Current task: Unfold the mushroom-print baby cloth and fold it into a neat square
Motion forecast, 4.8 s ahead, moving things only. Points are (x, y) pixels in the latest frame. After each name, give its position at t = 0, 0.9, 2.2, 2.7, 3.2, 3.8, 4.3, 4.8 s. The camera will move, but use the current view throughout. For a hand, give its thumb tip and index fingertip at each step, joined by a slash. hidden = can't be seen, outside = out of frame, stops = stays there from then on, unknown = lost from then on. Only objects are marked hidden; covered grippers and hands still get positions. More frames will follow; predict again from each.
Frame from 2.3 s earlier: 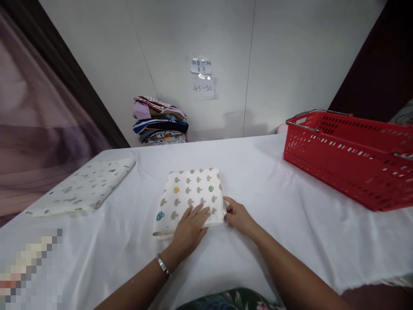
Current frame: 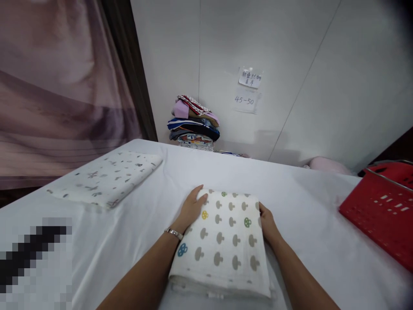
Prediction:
mushroom-print baby cloth: (224, 237) (224, 237) (223, 238) (224, 238) (223, 236) (221, 233) (221, 233) (216, 214)
left hand: (205, 195)/(203, 186) (204, 194)/(203, 186) (205, 189)/(202, 188) (205, 192)/(203, 187) (208, 196)/(202, 187) (206, 195)/(201, 188) (210, 204)/(201, 195) (211, 190)/(212, 172)

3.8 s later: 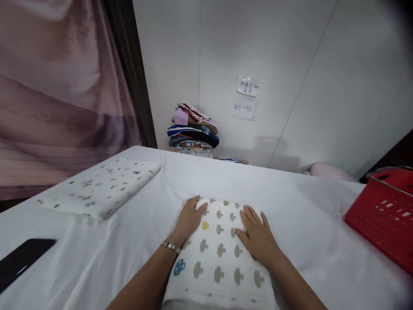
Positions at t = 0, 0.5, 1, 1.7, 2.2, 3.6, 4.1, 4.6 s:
mushroom-print baby cloth: (221, 246) (221, 247) (215, 225) (216, 222) (213, 221) (215, 237) (214, 233) (213, 231)
left hand: (204, 204)/(200, 196) (209, 214)/(200, 204) (210, 199)/(211, 179) (199, 262)/(220, 242) (194, 270)/(206, 243) (229, 288)/(240, 268) (239, 263)/(242, 258) (241, 261)/(236, 261)

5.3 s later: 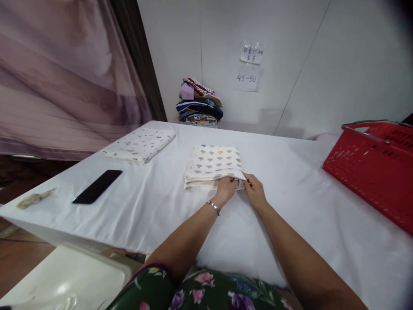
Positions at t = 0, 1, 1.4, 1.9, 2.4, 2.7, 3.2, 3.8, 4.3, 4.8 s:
left hand: (237, 181)/(238, 185) (237, 183)/(236, 186) (240, 185)/(236, 185) (238, 186)/(238, 188) (238, 186)/(240, 191) (238, 186)/(238, 191) (238, 187)/(239, 192) (236, 187)/(239, 186) (232, 188)/(238, 186) (224, 182)/(227, 175)
right hand: (245, 181)/(240, 173) (243, 184)/(239, 175) (243, 183)/(239, 176) (245, 182)/(242, 178) (243, 183)/(240, 180) (242, 184)/(240, 179) (244, 184)/(240, 181) (239, 188)/(238, 176) (242, 187)/(239, 178) (243, 188)/(238, 178)

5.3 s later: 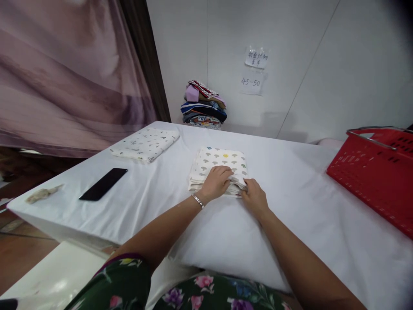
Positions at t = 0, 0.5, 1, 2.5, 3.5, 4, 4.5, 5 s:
left hand: (228, 180)/(234, 176) (234, 185)/(235, 181) (234, 186)/(235, 188) (232, 186)/(234, 190) (228, 186)/(232, 185) (219, 185)/(223, 183) (196, 184)/(200, 179) (194, 181)/(190, 176)

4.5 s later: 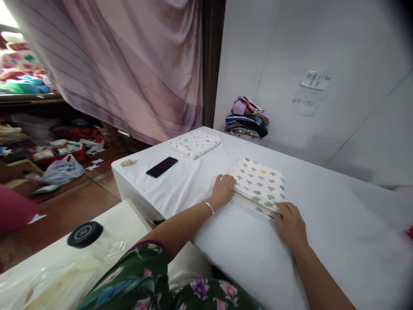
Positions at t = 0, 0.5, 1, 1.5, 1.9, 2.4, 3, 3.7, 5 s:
left hand: (231, 189)/(236, 184) (230, 185)/(227, 179) (229, 182)/(235, 181) (233, 179)/(229, 183) (229, 186)/(233, 186) (229, 186)/(229, 188) (232, 192)/(228, 191) (228, 182)/(227, 182) (241, 196)/(248, 189)
right hand: (280, 213)/(275, 206) (279, 212)/(274, 201) (282, 210)/(276, 201) (280, 210)/(276, 201) (280, 209)/(276, 201) (281, 210)/(276, 201) (279, 211)/(273, 203) (280, 212)/(273, 202) (279, 209)/(275, 197)

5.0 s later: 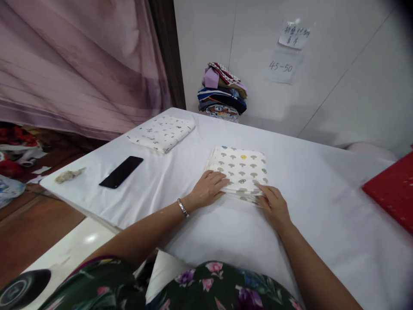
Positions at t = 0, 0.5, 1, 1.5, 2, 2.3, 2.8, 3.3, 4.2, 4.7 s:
left hand: (223, 192)/(230, 183) (218, 182)/(230, 180) (215, 185)/(223, 183) (212, 186)/(222, 182) (213, 188)/(224, 182) (212, 187)/(222, 182) (212, 190)/(222, 181) (210, 190)/(222, 181) (209, 187)/(221, 179) (214, 192)/(226, 184)
right hand: (263, 196)/(258, 185) (263, 197)/(258, 185) (259, 198)/(252, 192) (258, 201)/(252, 192) (217, 172)/(214, 160) (212, 168)/(212, 158) (209, 162)/(209, 152) (209, 159)/(212, 148) (251, 165)/(256, 156) (266, 183)/(273, 172)

